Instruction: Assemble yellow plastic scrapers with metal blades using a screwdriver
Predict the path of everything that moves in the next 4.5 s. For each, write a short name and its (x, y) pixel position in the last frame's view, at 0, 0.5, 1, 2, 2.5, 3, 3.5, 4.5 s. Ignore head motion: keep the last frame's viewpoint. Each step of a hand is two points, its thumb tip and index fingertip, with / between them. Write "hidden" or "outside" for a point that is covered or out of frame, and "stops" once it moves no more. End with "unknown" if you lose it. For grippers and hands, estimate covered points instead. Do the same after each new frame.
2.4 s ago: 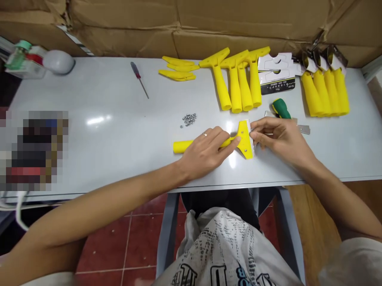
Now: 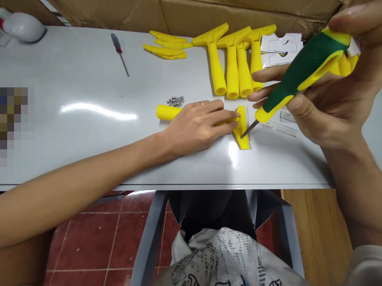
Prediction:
yellow plastic scraper with metal blade: (214, 121) (221, 121) (226, 124) (221, 117) (218, 125) (226, 108) (226, 109) (226, 115)
green and yellow screwdriver: (295, 81) (296, 88) (297, 89) (304, 78) (295, 82) (298, 78) (306, 70) (336, 55)
left hand: (224, 122)/(231, 127) (224, 124)/(229, 118) (231, 131)/(230, 119) (221, 119)/(219, 117) (212, 125)/(222, 123) (227, 110)/(229, 110) (226, 112)/(230, 108) (225, 117)/(228, 112)
right hand: (287, 122)/(321, 11) (271, 125)/(328, 29) (272, 147)/(317, 27) (271, 138)/(328, 32) (276, 136)/(345, 38) unknown

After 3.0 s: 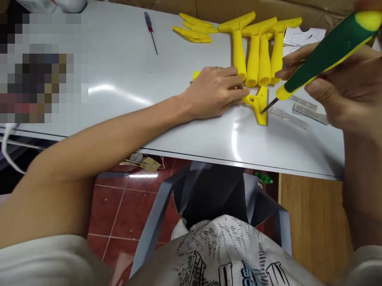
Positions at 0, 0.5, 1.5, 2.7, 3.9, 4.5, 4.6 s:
yellow plastic scraper with metal blade: (242, 97) (244, 98) (242, 103) (240, 103) (241, 106) stops
green and yellow screwdriver: (319, 60) (322, 56) (354, 47) (322, 68) (344, 59) (311, 71) (311, 71)
left hand: (243, 98)/(243, 100) (242, 100)/(244, 98) (241, 104)/(242, 101) stops
right hand: (309, 114)/outside (292, 108)/outside (344, 75)/outside (294, 128)/outside (296, 88)/(366, 4) (291, 113)/outside (290, 111)/outside

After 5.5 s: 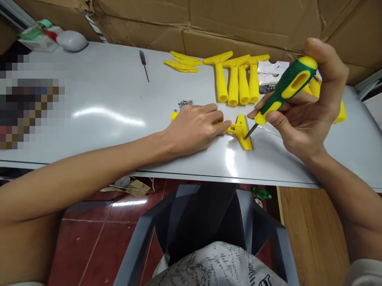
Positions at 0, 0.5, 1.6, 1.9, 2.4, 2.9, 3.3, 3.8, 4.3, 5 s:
green and yellow screwdriver: hidden (295, 90) (279, 99) stops
small metal screw: hidden hidden hidden hidden hidden hidden (201, 90) hidden hidden (254, 119)
left hand: (220, 124)/(225, 126) (207, 79)/(204, 80) (196, 96)/(194, 99) (199, 99)/(196, 103) (197, 101)/(200, 107) (193, 101)/(193, 105) (195, 88)/(199, 93) (258, 101)/(257, 110) (234, 110)/(239, 105) (240, 139)/(224, 125)
right hand: (263, 122)/(305, 46) (282, 101)/(284, 73) (283, 95)/(277, 93) (284, 94)/(276, 92) (282, 95)/(274, 95) (282, 95)/(275, 97) (266, 95)/(269, 101) (260, 88)/(258, 104) (264, 91)/(269, 90) (243, 124)/(253, 120)

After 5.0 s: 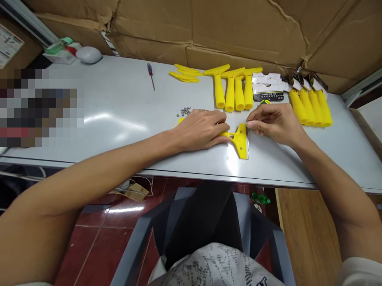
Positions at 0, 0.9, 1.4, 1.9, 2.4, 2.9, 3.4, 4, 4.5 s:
small metal screw: (247, 124) (240, 125) (240, 127) (240, 129) hidden hidden hidden hidden hidden
left hand: (234, 142)/(221, 130) (236, 139)/(221, 130) (235, 138)/(221, 130) (234, 135)/(220, 132) (230, 130)/(221, 135) (235, 133)/(224, 129) (237, 135)/(221, 129) stops
right hand: (237, 129)/(247, 125) (244, 122)/(238, 128) (242, 125)/(238, 132) (242, 126)/(239, 132) (234, 131)/(251, 111) (237, 131)/(262, 129) (235, 128)/(262, 130) (234, 119)/(254, 113) (257, 95)/(270, 105)

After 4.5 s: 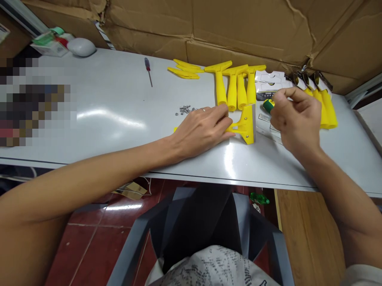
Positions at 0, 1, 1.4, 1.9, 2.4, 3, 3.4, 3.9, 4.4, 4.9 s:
yellow plastic scraper with metal blade: (227, 128) (228, 125) (225, 127) (224, 126) (217, 145) (215, 141) (213, 139) (211, 140) (212, 144) (213, 145)
left hand: (239, 137)/(222, 126) (234, 129)/(236, 121) (231, 131)/(238, 126) (232, 133)/(236, 127) (244, 138)/(238, 126) (250, 125)/(236, 125) (246, 117)/(231, 121) (245, 118)/(230, 121) (250, 124)/(236, 125) (253, 125)/(235, 129)
right hand: (262, 93)/(275, 105) (251, 110)/(264, 130) (234, 118)/(258, 136) (239, 117)/(256, 136) (235, 140)/(259, 141) (231, 137)/(250, 143) (258, 111)/(264, 110) (249, 113)/(261, 120) (239, 120)/(248, 124) (228, 129)/(238, 132)

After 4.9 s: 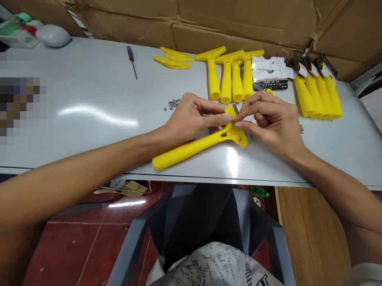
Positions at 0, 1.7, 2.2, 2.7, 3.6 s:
yellow plastic scraper with metal blade: (207, 142) hidden (213, 121) (202, 107) (202, 109)
right hand: (221, 124)/(234, 126) (242, 127)/(252, 120) (245, 104)/(258, 100) (239, 111)/(253, 101) (236, 117)/(235, 124)

